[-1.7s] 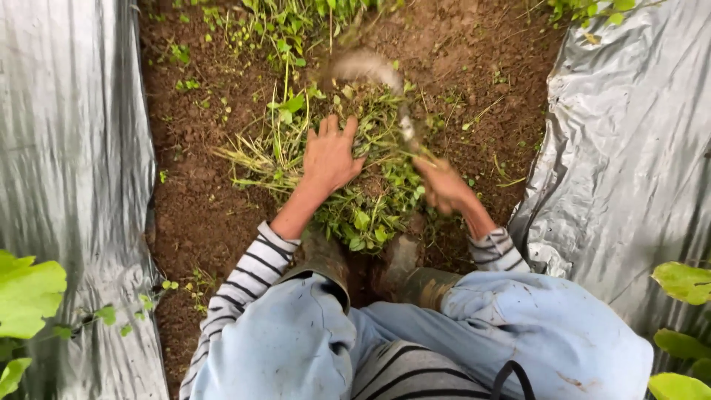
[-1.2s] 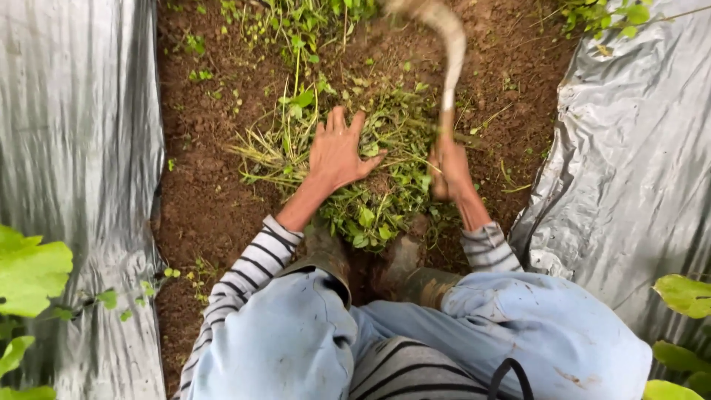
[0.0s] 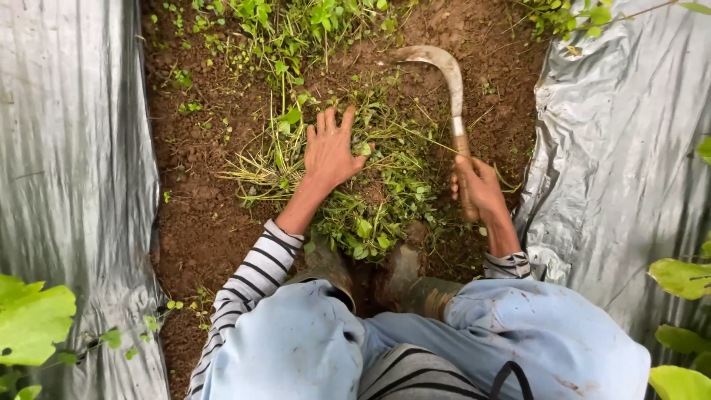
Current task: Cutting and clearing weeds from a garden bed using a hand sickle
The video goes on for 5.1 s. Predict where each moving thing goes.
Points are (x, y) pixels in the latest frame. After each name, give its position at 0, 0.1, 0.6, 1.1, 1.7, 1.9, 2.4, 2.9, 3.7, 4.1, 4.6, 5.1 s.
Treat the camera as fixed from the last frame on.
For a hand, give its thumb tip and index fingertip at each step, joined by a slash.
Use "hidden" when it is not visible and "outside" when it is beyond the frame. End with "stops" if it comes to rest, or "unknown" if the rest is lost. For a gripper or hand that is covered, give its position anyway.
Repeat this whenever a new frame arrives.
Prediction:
hand sickle with wooden handle: (457, 113) (470, 112) (448, 55) (428, 0) (447, 19) (400, 60) (415, 69) (471, 56) (494, 33) (483, 25) (394, 81) (413, 73)
left hand: (370, 149)/(350, 111) (365, 149)/(351, 107) (359, 133)/(338, 101) (362, 140)/(347, 98) (364, 151)/(343, 112) (361, 147)/(342, 113) (358, 151)/(341, 119) (357, 151)/(342, 119) (362, 147)/(343, 122) (366, 152)/(343, 123) (376, 146)/(343, 120) (363, 138)/(343, 122)
right hand: (461, 157)/(454, 166) (471, 155)/(463, 166) (443, 105)/(444, 115) (427, 52)/(424, 64) (412, 89)/(416, 92) (404, 130)/(405, 133) (407, 140)/(409, 138) (425, 109)/(426, 118) (473, 69)/(447, 93) (462, 64)/(440, 89) (413, 109)/(409, 147) (423, 106)/(414, 137)

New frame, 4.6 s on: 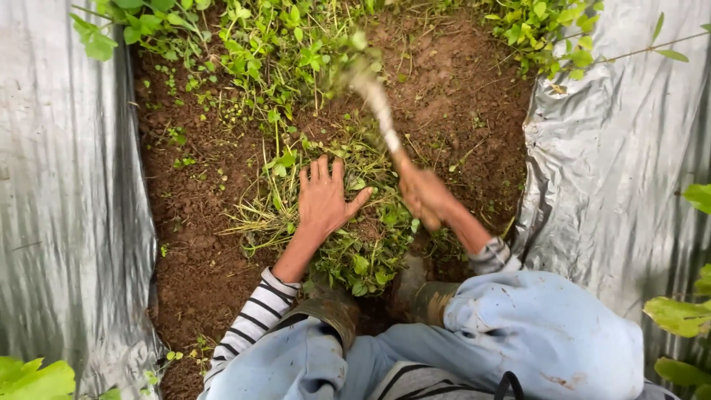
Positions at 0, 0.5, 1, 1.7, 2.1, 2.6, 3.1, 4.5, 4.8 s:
hand sickle with wooden handle: (387, 130) (405, 120) (415, 95) (424, 83) (410, 88) (390, 111) (395, 82) (385, 133) (375, 119)
left hand: (371, 193)/(338, 166) (358, 184)/(338, 167) (357, 182)/(338, 167) (356, 182)/(338, 166) (356, 182)/(338, 165) (355, 183)/(336, 164) (355, 184)/(336, 164) (349, 183)/(333, 162) (350, 183)/(333, 162)
right hand: (406, 156)/(404, 192) (416, 151)/(408, 180) (415, 125)/(406, 158) (420, 118)/(409, 145) (415, 132)/(407, 163) (400, 146)/(401, 177) (398, 116)/(392, 148) (401, 165)/(407, 197) (384, 156)/(389, 186)

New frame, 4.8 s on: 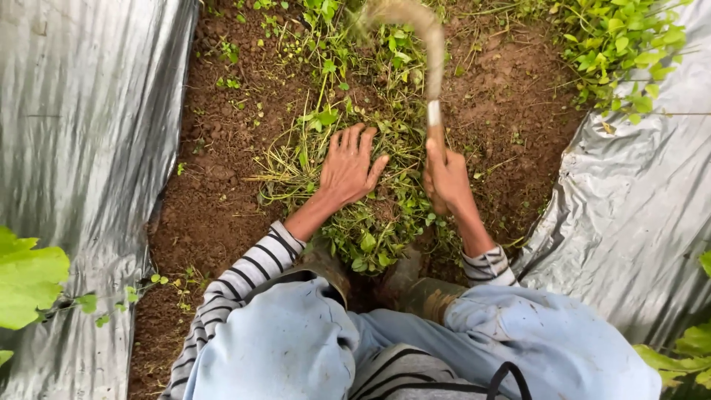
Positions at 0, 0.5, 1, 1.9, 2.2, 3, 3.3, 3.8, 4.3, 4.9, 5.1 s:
hand sickle with wooden handle: (433, 100) (432, 122) (427, 131) (456, 120) (436, 141) (431, 141) (458, 131) (455, 130) (461, 135) (487, 122) (450, 131)
small leafy weed clump: (329, 67) (329, 67) (329, 67) (329, 67) (329, 67) (334, 66) (351, 72) (384, 133) hidden hidden hidden
left hand: (387, 157)/(375, 132) (385, 156)/(373, 131) (375, 154)/(362, 131) (375, 144)/(355, 117) (367, 133)/(328, 93) (333, 93)/(337, 69) (344, 81)/(330, 71) (366, 134)/(368, 132) (378, 141)/(370, 118) (397, 160)/(381, 134) (397, 158)/(381, 136)
right hand: (429, 140)/(425, 171) (433, 163)/(438, 185) (427, 167)/(423, 197) (444, 158)/(433, 185) (431, 177)/(431, 204) (429, 181)/(429, 198) (452, 173)/(442, 187) (448, 169)/(437, 190) (465, 166)/(451, 198) (477, 151)/(458, 184) (458, 159)/(451, 197)

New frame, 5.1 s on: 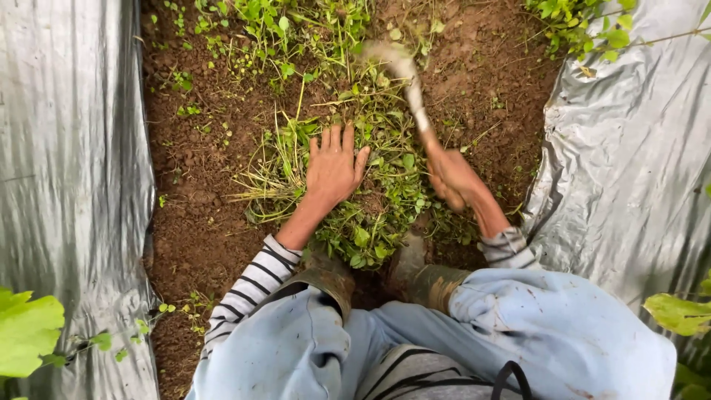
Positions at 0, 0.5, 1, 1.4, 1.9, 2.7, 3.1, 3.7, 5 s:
hand sickle with wooden handle: (418, 110) (444, 95) (453, 67) (444, 56) (422, 60) (414, 75) (407, 86) (426, 115) (427, 98)
right hand: (431, 137)/(432, 176) (448, 126)/(445, 162) (443, 99)/(428, 129) (438, 89)/(423, 119) (424, 97)/(421, 129) (420, 108)/(418, 144) (415, 117)/(413, 153) (431, 150)/(429, 181) (434, 134)/(429, 168)

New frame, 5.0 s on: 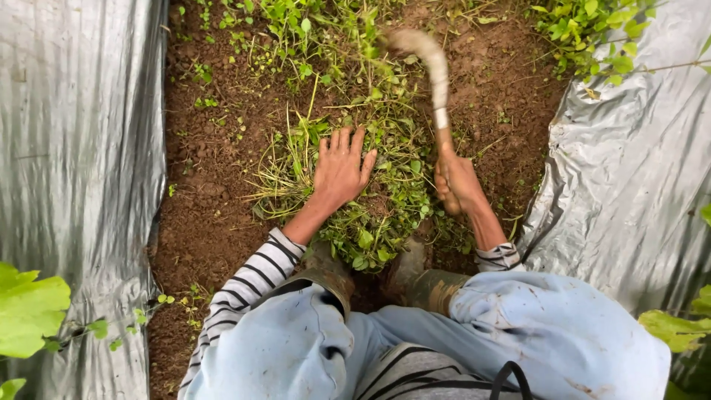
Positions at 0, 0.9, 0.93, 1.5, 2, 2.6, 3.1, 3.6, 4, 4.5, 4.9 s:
hand sickle with wooden handle: (440, 107) (445, 118) (450, 111) (448, 92) (444, 77) (413, 125) (421, 136) (453, 130) (436, 131) (441, 112) (451, 104)
left hand: (374, 151)/(361, 130) (373, 151)/(361, 130) (373, 151)/(361, 130) (372, 149)/(361, 129) (371, 151)/(361, 132) (372, 151)/(360, 128) (380, 133)/(362, 92) (374, 129)/(375, 109) (369, 138)/(373, 122) stops
right hand: (445, 142)/(438, 175) (449, 155)/(446, 185) (450, 148)/(444, 178) (444, 129)/(435, 164) (436, 119)/(428, 151) (431, 160)/(445, 188) (436, 169)/(441, 200) (460, 162)/(451, 199) (443, 164)/(446, 196) (447, 148)/(440, 181) (453, 138)/(441, 171)

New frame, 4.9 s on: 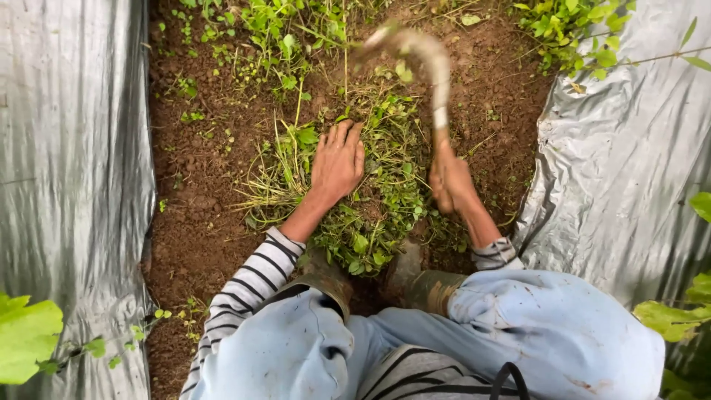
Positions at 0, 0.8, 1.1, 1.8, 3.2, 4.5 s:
hand sickle with wooden handle: (440, 107) (466, 119) (440, 96) (426, 80) (434, 57) (435, 38)
right hand: (444, 141)/(433, 174) (470, 157)/(461, 187) (441, 132)/(434, 165) (429, 118)/(420, 149) (427, 97)/(415, 124) (423, 78)/(410, 109)

